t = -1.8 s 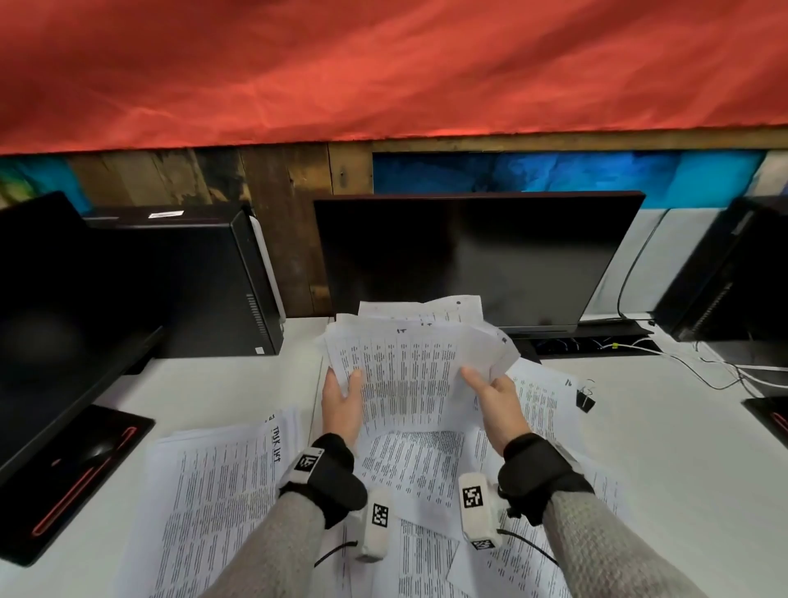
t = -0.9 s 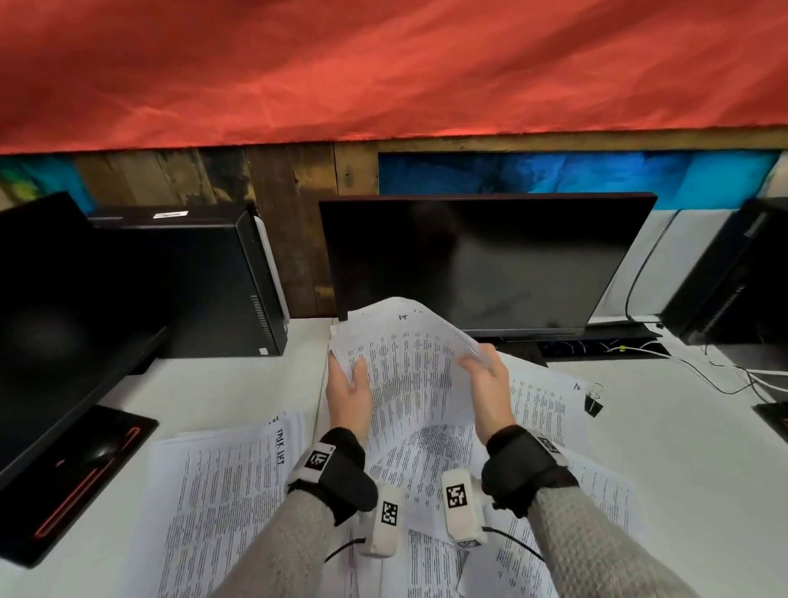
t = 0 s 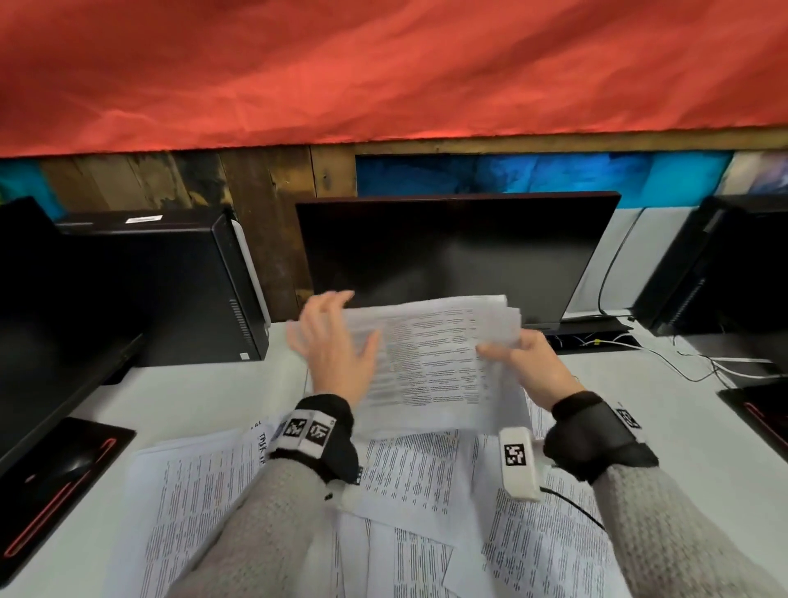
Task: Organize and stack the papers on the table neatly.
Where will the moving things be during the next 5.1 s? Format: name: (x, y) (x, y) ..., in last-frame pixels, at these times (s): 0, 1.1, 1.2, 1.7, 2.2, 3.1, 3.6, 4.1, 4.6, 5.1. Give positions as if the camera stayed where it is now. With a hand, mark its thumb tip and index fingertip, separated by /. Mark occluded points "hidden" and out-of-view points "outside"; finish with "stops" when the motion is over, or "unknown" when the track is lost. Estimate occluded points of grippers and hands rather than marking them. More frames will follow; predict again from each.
stack of printed papers marked IT: (425, 364) (423, 399) (422, 400) (451, 389) (437, 361) (420, 375) (259, 447) (181, 543) (216, 515) (216, 515)
bundle of printed task list papers: (437, 487) (437, 487) (437, 487) (437, 487) (437, 487) (437, 487) (437, 487) (437, 487) (449, 466) (476, 448)
left hand: (373, 332)/(351, 298) (343, 354)/(347, 365) (345, 352)/(347, 359) (421, 372)/(438, 354) (383, 365)/(376, 345) (376, 400)/(367, 384) (234, 466)/(237, 442) (150, 534)/(119, 505) (356, 466)/(326, 448) (379, 469)/(350, 467)
right hand: (479, 352)/(472, 341) (497, 402)/(489, 361) (505, 404)/(486, 366) (505, 401)/(540, 364) (473, 377)/(471, 359) (485, 352)/(475, 312) (408, 479)/(413, 456) (402, 473)/(406, 452) (554, 517)/(608, 512) (568, 515)/(578, 511)

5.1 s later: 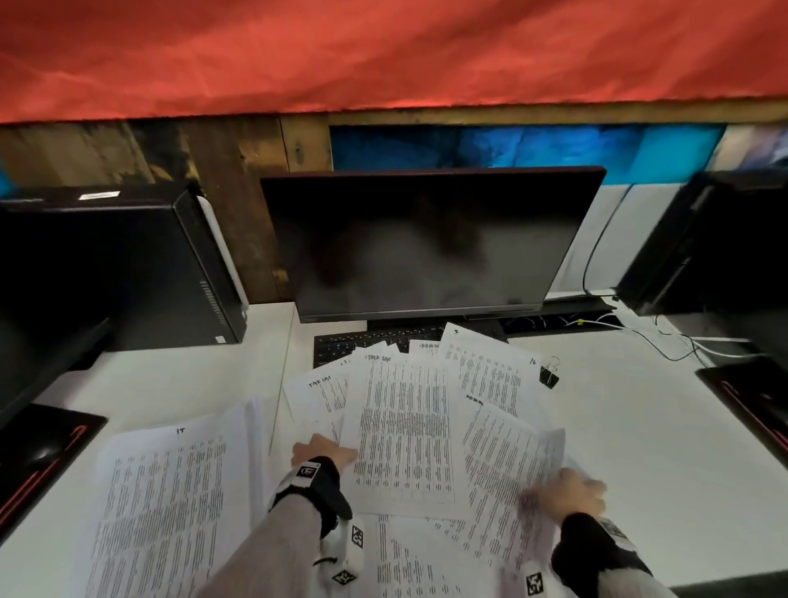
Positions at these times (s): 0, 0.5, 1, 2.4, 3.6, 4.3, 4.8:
bundle of printed task list papers: (437, 441) (442, 428) (446, 416) (390, 449) (291, 274) (419, 441) (411, 446)
left hand: (356, 452)/(328, 450) (368, 439)/(337, 436) (393, 445)/(383, 409) (318, 458)/(294, 443) (219, 295)/(184, 267) (323, 436)/(298, 411) (344, 468)/(304, 448)
right hand: (543, 494)/(553, 489) (524, 432)/(543, 437) (481, 428)/(508, 434) (426, 471)/(418, 454) (450, 427)/(452, 421) (509, 444)/(554, 437) (496, 460)/(510, 460)

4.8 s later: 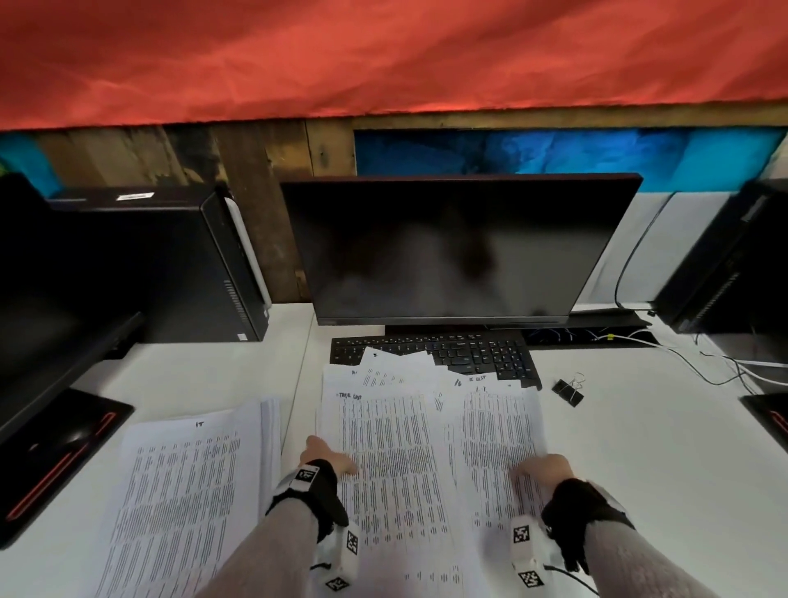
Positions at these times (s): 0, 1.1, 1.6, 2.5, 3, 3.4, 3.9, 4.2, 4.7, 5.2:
bundle of printed task list papers: (419, 459) (375, 427) (430, 449) (422, 322) (433, 357) (423, 359) (405, 368) (405, 378) (408, 373) (420, 379)
left hand: (353, 473)/(315, 450) (316, 427)/(310, 408) (385, 450)/(361, 432) (359, 339)/(354, 322) (385, 359)/(357, 345) (374, 346)/(369, 334) (364, 357)/(348, 337) (361, 369)/(345, 352) (356, 353)/(350, 333) (369, 340)/(356, 303)
right hand: (510, 478)/(525, 479) (533, 495)/(523, 487) (473, 479)/(474, 469) (468, 362)/(472, 345) (467, 366)/(486, 340) (463, 355)/(464, 338) (442, 349)/(446, 330) (444, 365)/(461, 343) (464, 348)/(499, 298) (482, 365)/(476, 353)

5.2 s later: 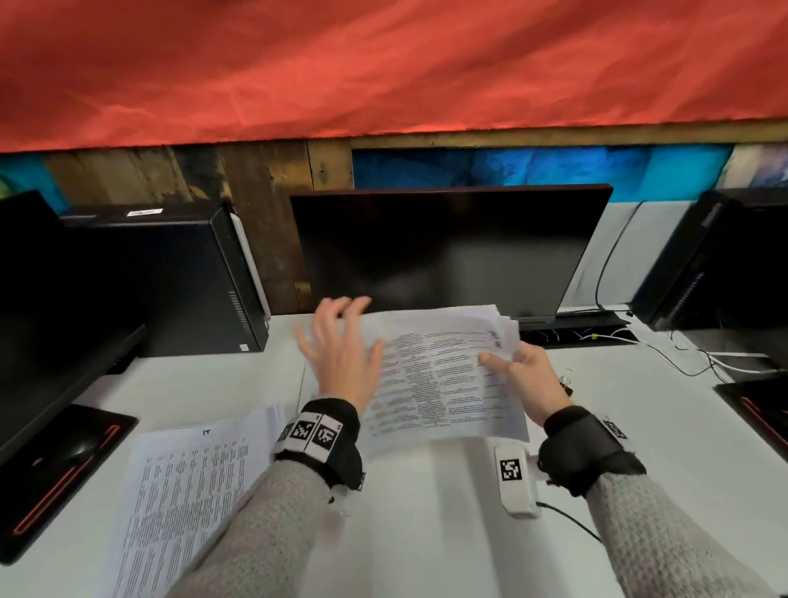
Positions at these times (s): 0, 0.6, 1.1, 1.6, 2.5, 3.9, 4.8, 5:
bundle of printed task list papers: (425, 374) (414, 394) (416, 388) (427, 388) (400, 390) (240, 498) (346, 389) (374, 387)
left hand: (376, 338)/(364, 304) (363, 389)/(341, 370) (343, 341)/(344, 348) (440, 367)/(428, 347) (357, 394)/(346, 374) (200, 514)/(141, 529) (300, 383)/(282, 376) (342, 389)/(307, 369)
right hand: (481, 358)/(475, 347) (461, 408)/(477, 380) (494, 400)/(476, 343) (481, 382)/(470, 366) (430, 407)/(429, 378) (275, 474)/(302, 468) (398, 402)/(393, 367) (416, 397)/(421, 360)

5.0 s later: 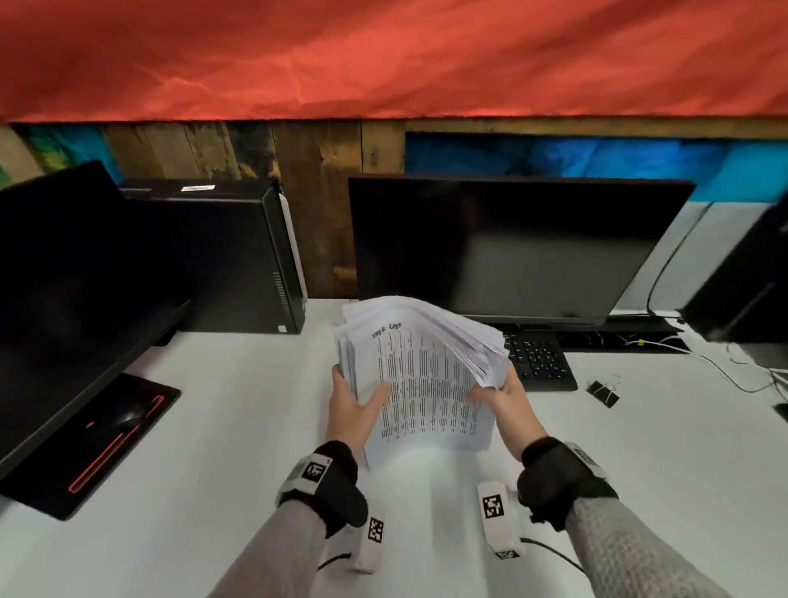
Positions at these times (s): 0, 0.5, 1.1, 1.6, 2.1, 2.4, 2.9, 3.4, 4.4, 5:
bundle of printed task list papers: (422, 380) (443, 360) (449, 368) (451, 373) (450, 371) (446, 377) (449, 375) (455, 372) (467, 387) (463, 393)
left hand: (390, 379)/(353, 356) (399, 367)/(382, 344) (420, 365)/(401, 349) (417, 373)/(403, 354) (420, 369)/(406, 353) (419, 372)/(408, 355) (424, 369)/(413, 351) (417, 366)/(403, 354) (407, 389)/(398, 374) (411, 383)/(399, 371)
right hand: (468, 394)/(472, 356) (475, 367)/(478, 347) (477, 361)/(491, 335) (509, 344)/(497, 311) (510, 344)/(496, 310) (482, 346)/(463, 294) (470, 340)/(435, 281) (461, 335)/(465, 332) (519, 395)/(516, 378) (513, 390)/(514, 371)

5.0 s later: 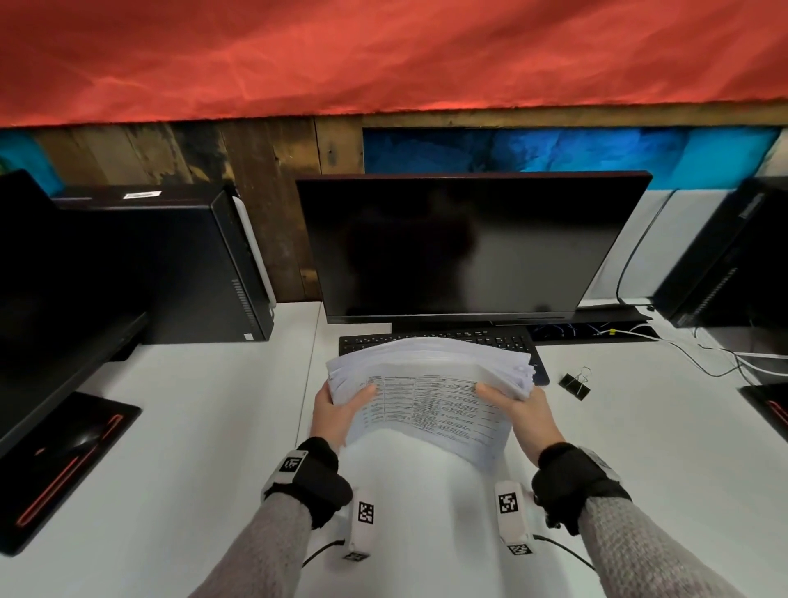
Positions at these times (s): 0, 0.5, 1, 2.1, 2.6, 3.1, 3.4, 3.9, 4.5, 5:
bundle of printed task list papers: (428, 397) (425, 400) (426, 403) (427, 405) (427, 407) (446, 407) (447, 404) (439, 406) (445, 432) (448, 406)
left hand: (376, 390)/(364, 378) (348, 347)/(355, 359) (342, 342)/(351, 355) (367, 342)/(362, 349) (403, 360)/(372, 354) (455, 392)/(440, 356) (456, 380)/(435, 367) (419, 368)/(413, 369) (415, 391)/(394, 397) (425, 418)/(401, 406)
right hand: (477, 392)/(479, 372) (483, 385)/(493, 338) (490, 386)/(488, 349) (493, 384)/(485, 345) (493, 376)/(489, 366) (494, 394)/(511, 354) (498, 385)/(509, 384) (502, 394)/(489, 395) (483, 422)/(474, 407) (476, 439)/(477, 400)

